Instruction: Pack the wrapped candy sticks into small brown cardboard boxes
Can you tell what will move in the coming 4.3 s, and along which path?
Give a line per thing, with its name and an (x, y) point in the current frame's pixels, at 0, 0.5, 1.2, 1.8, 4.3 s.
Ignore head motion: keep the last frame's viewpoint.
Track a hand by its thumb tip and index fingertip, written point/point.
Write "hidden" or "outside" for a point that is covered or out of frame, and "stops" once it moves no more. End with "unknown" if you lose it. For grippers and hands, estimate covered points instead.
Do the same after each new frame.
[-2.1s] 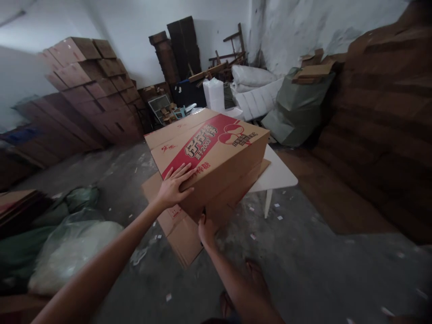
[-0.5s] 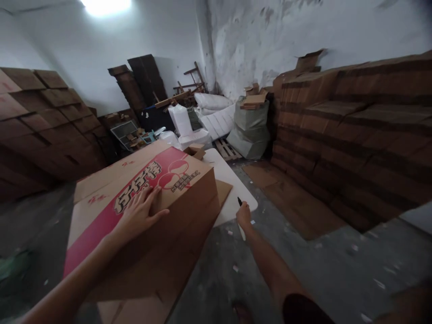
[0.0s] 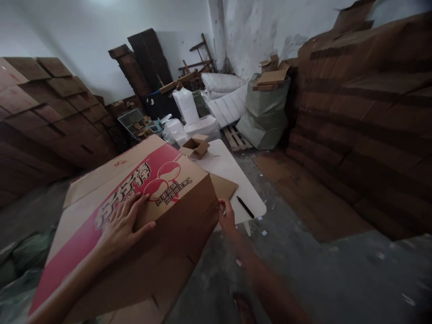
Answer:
large cardboard box with red print: (132, 229) (135, 222) (135, 218) (146, 196) (164, 201)
left hand: (152, 220)/(148, 195) (152, 220)/(148, 195) (153, 220)/(148, 195) (180, 192)/(163, 170) (116, 282)/(115, 286)
right hand: (218, 206)/(218, 203) (218, 207)/(220, 207) (210, 206)/(217, 216) (204, 224)/(212, 229) (206, 237)/(215, 231)

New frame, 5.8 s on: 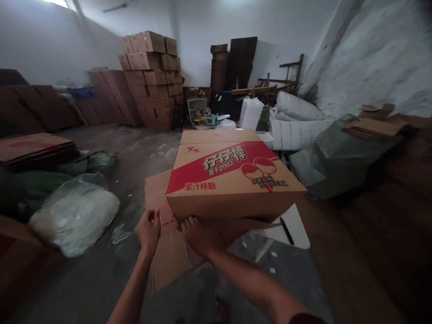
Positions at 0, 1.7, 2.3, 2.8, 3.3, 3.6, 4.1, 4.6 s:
large cardboard box with red print: (228, 183) (227, 169) (229, 169) (230, 166) (227, 165) (231, 173) (228, 172) (226, 172)
left hand: (163, 206)/(162, 210) (206, 180)/(198, 162) (207, 179)/(199, 160) (216, 158)/(206, 146) (199, 135)/(189, 134) (214, 175)/(204, 162) (219, 180)/(206, 166) (244, 179)/(233, 157)
right hand: (185, 228)/(183, 226) (208, 208)/(204, 204) unknown

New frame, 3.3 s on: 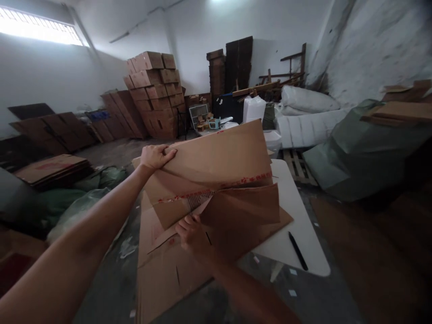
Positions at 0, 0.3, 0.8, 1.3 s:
large cardboard box with red print: (211, 180) (216, 189) (215, 187) (211, 188)
left hand: (174, 151)/(168, 150) (194, 194)/(184, 180) (200, 199)/(187, 183) (226, 197)/(215, 171)
right hand: (179, 233)/(179, 234) (207, 235)/(209, 229) (227, 233)/(232, 232) (224, 249)/(223, 254)

